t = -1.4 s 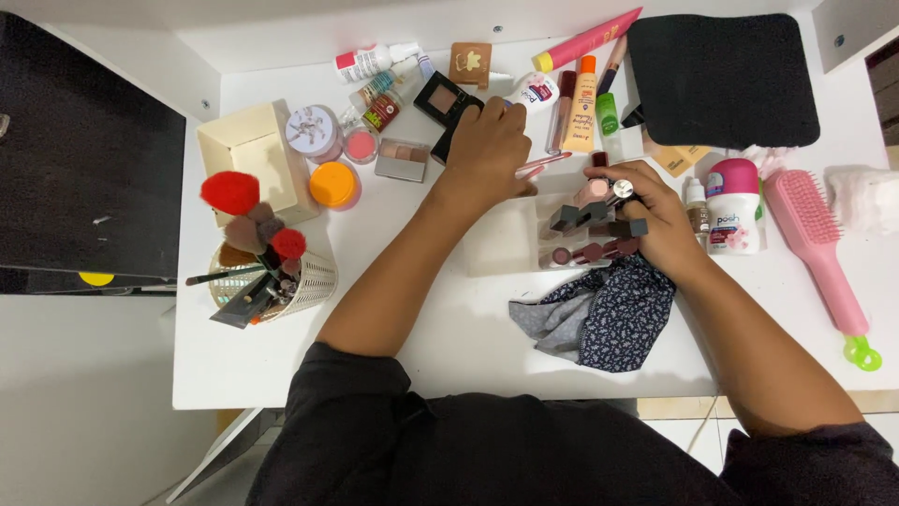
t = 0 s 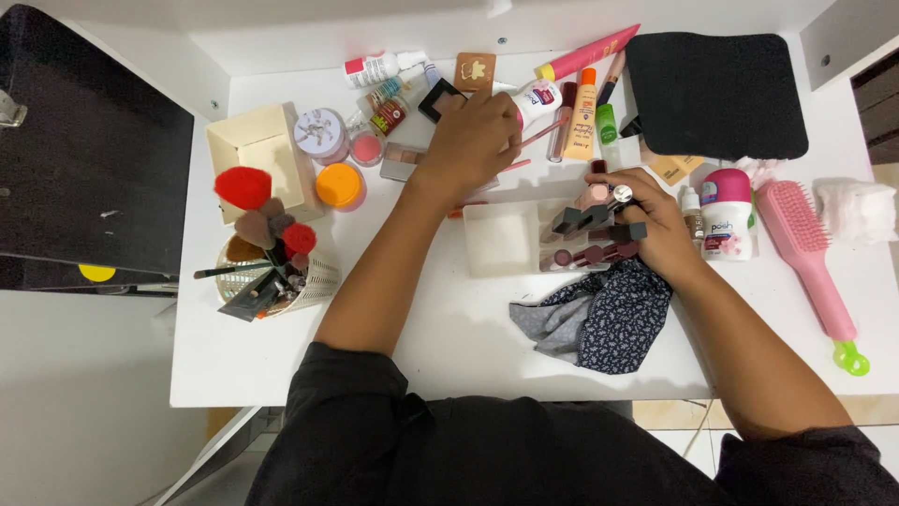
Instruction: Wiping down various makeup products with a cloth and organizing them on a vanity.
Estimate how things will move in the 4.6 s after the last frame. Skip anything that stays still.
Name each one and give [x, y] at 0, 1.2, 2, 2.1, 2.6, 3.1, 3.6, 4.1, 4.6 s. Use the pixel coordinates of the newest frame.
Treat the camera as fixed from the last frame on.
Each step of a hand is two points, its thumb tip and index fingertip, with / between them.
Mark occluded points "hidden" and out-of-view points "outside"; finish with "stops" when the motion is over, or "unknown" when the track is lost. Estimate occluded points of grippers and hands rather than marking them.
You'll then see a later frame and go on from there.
navy floral cloth: [607, 315] [555, 304] [564, 349] [565, 344] [567, 340] [565, 341] [537, 329] [560, 364] [522, 342]
pink lip pencil with red tip: [537, 136] [505, 244] [501, 298] [501, 304] [468, 296] [424, 289] [433, 303] [446, 319] [458, 337]
left hand: [516, 148]/[510, 146] [494, 286]/[495, 267] [492, 344]/[486, 334] [485, 335]/[469, 322] [451, 329]/[449, 299] [400, 287]/[406, 276] [409, 292]/[426, 283] [468, 329]/[469, 330] [447, 342]/[461, 338]
right hand: [629, 221]/[595, 181] [597, 270]/[578, 264] [508, 312]/[486, 304] [493, 317]/[483, 292] [492, 304]/[477, 303] [464, 325]/[465, 325] [576, 296]/[544, 263] [472, 328]/[465, 302] [531, 291]/[511, 300]

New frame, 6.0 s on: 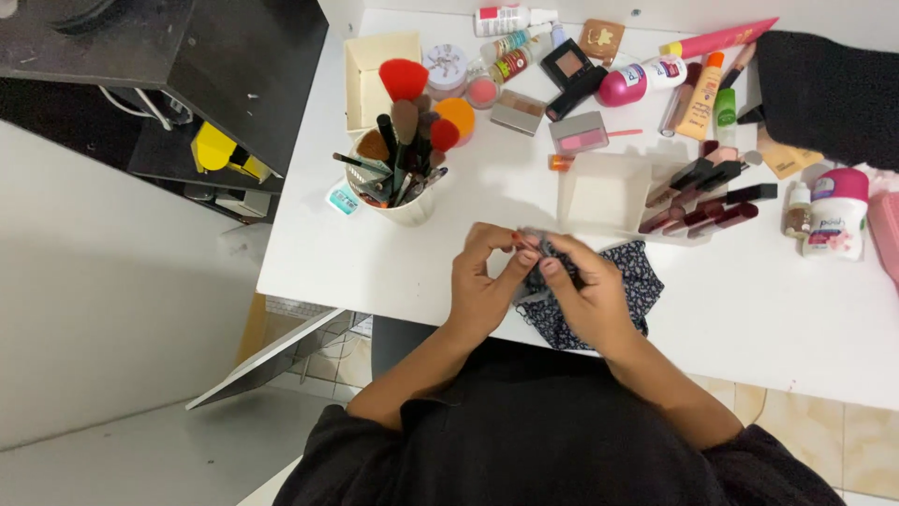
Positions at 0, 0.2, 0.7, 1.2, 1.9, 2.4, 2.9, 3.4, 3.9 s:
navy floral cloth: [611, 292] [617, 293] [587, 308] [605, 290] [558, 276] [575, 276] [592, 271] [611, 270] [622, 267]
pink lip pencil with red tip: [525, 245] [527, 252] [521, 244] [421, 253] [387, 207] hidden hidden hidden hidden
left hand: [532, 254]/[525, 246] [530, 257]/[522, 246] [517, 244]/[525, 242] [418, 251]/[403, 239] [392, 202]/[388, 195] [440, 229]/[432, 230] [591, 166]/[598, 159] [633, 142]/[625, 128] [631, 143]/[622, 139]
right hand: [547, 258]/[542, 229] [540, 267]/[537, 266] [552, 258]/[528, 266] [496, 261]/[493, 237] [421, 260]/[401, 209] [461, 265]/[450, 223] [597, 250]/[590, 243] [616, 275]/[610, 264] [628, 284]/[621, 268]

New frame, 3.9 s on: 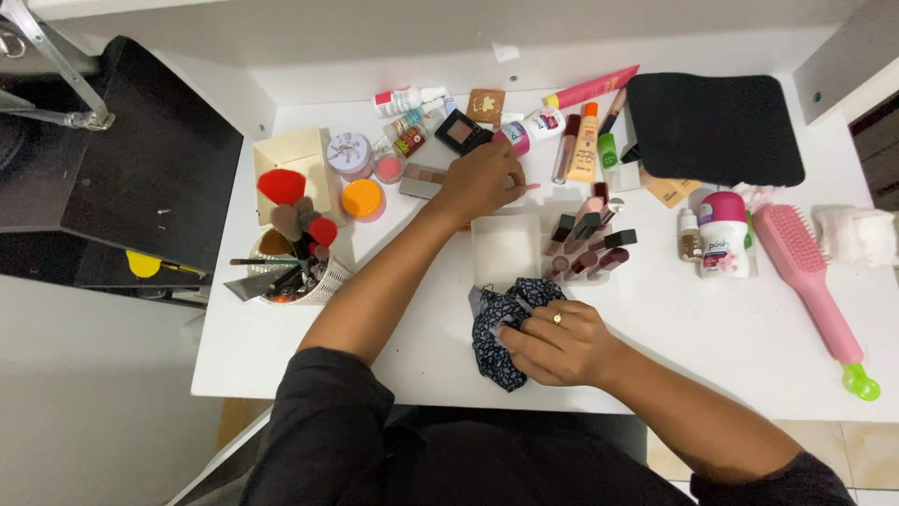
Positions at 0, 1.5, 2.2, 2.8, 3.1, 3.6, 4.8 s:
navy floral cloth: [506, 326] [466, 361] [444, 370] [466, 390] [468, 387] [461, 393] [453, 381]
thin pink makeup applicator: [527, 187] hidden hidden hidden hidden [420, 355] [340, 348]
left hand: [521, 192]/[512, 190] [430, 356]/[407, 334] [429, 344]/[422, 332] [436, 375]/[425, 368] [423, 359]/[415, 343] [409, 335]/[406, 337] [313, 360]/[316, 342]
right hand: [517, 340]/[501, 330] [458, 335]/[453, 341] [439, 341]/[425, 341] [471, 346]/[445, 348] [474, 341]/[465, 359] [454, 351]/[437, 356] [385, 360]/[386, 354]

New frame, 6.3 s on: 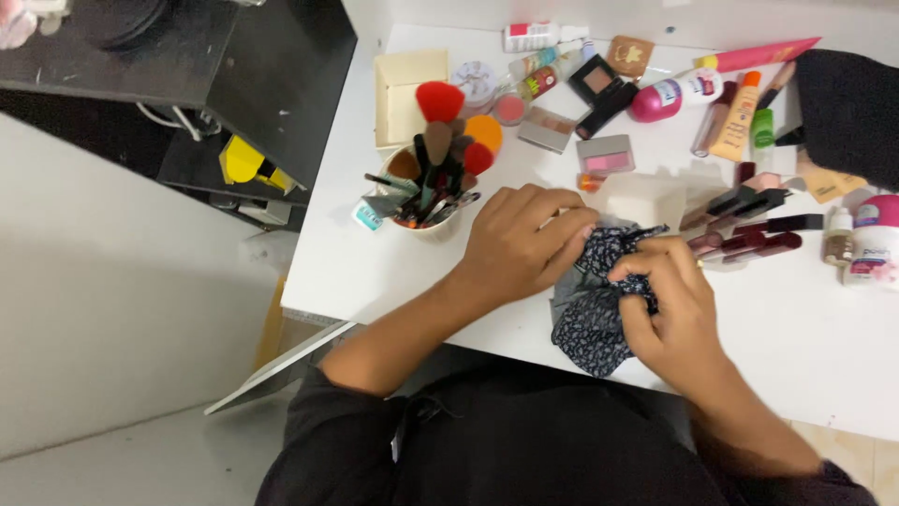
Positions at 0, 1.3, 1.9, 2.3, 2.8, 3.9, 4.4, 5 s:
navy floral cloth: [598, 302] [611, 301] [598, 293] [603, 279] [603, 276] [605, 264] [609, 269] [626, 280]
pink blush compact with silver lid: hidden [608, 156] [562, 166] [570, 184] [582, 193] hidden [651, 220] [626, 229]
left hand: [582, 235]/[592, 216] [607, 178]/[616, 137] [575, 159]/[560, 138] [564, 177]/[561, 156] [550, 166]/[592, 153] [584, 201]/[647, 208] [572, 200]/[628, 213] [631, 241]/[623, 230]
right hand: [636, 291]/[626, 268] [637, 294]/[619, 282] [627, 275]/[596, 254] [623, 261]/[601, 244] [643, 282]/[616, 248] [605, 288]/[602, 238] [614, 272]/[590, 245] [661, 267]/[676, 239]

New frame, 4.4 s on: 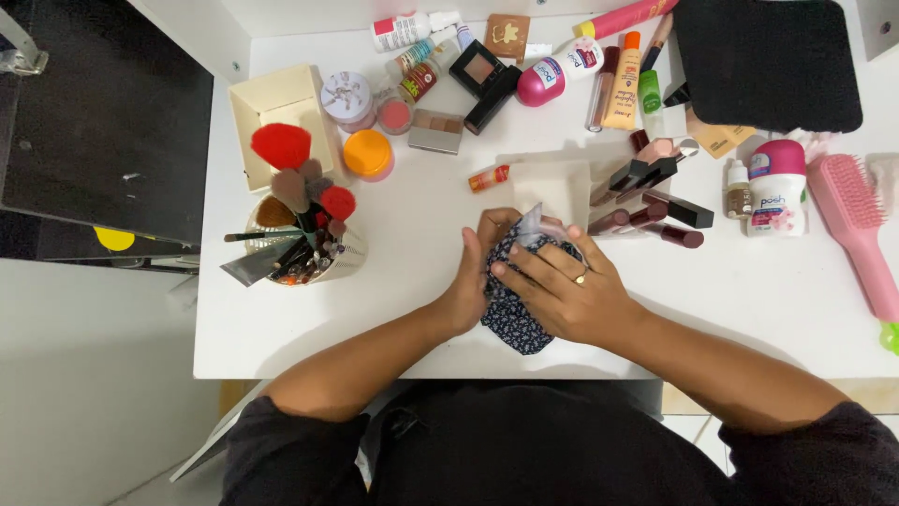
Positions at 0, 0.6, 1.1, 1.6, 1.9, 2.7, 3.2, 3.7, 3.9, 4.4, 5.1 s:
navy floral cloth: [520, 285] [544, 286] [545, 293] [504, 286] [510, 282] [521, 283] [524, 284] [550, 296] [549, 296] [532, 304] [527, 297]
pink blush compact with silver lid: [548, 232] [526, 245] [481, 247] [510, 254] hidden hidden hidden [541, 261] [537, 226] [532, 201] [471, 197]
left hand: [463, 231]/[529, 224] [531, 260]/[526, 244] [457, 200]/[498, 230] [495, 211]/[560, 200] [490, 210]/[556, 190] [521, 243]/[569, 210] [484, 222]/[538, 188] [538, 274]/[541, 246] [517, 229]/[518, 204] [518, 214]/[510, 181] [452, 180]/[457, 164]
right hand: [528, 285]/[495, 267] [576, 265]/[582, 239] [577, 282]/[549, 279] [507, 341]/[484, 304] [527, 288]/[504, 255] [508, 313]/[507, 254] [549, 282]/[518, 266] [587, 263]/[586, 252] [576, 253]/[595, 263] [544, 280]/[562, 275] [546, 281]/[543, 263]

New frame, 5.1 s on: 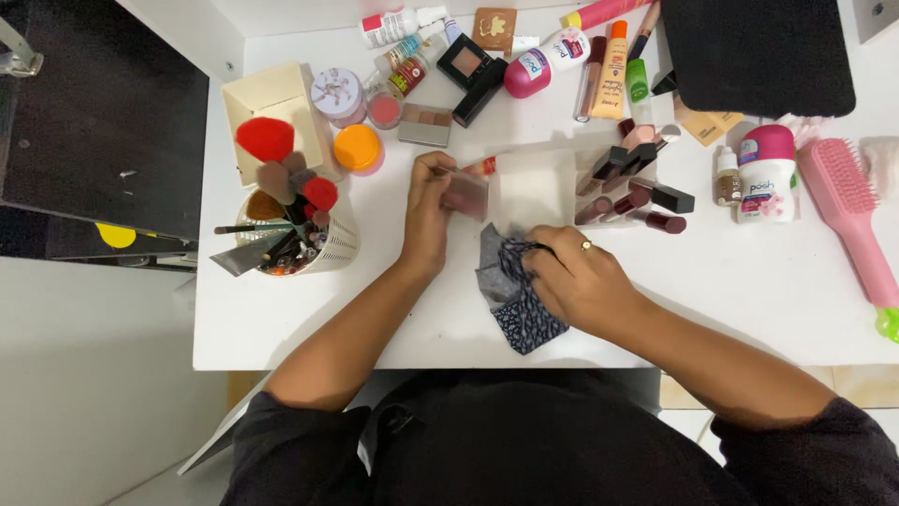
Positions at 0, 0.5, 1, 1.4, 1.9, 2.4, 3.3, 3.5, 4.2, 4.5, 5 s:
navy floral cloth: [520, 292] [523, 275] [522, 275] [514, 281] [512, 286] [517, 254] [532, 239] [530, 241] [511, 295] [530, 329] [539, 323]
pink blush compact with silver lid: [465, 194] [495, 221] [495, 220] hidden hidden hidden hidden hidden [475, 212] [515, 194] [562, 207]
left hand: [445, 178]/[451, 162] [511, 227]/[500, 159] [512, 225]/[498, 156] [503, 224]/[489, 150] [508, 221]/[503, 154] [500, 226]/[503, 157] [508, 224]/[500, 161] [507, 221]/[502, 163] [463, 175]/[475, 149] [505, 195]/[506, 167] [559, 213]/[559, 187]
right hand: [539, 276]/[534, 257] [512, 252]/[520, 180] [518, 245]/[521, 190] [502, 243]/[495, 190] [528, 261]/[533, 247] [529, 236]/[530, 229] [508, 236]/[536, 228] [511, 234]/[530, 224] [509, 339]/[519, 324] [531, 326]/[508, 292] [544, 313]/[530, 269]

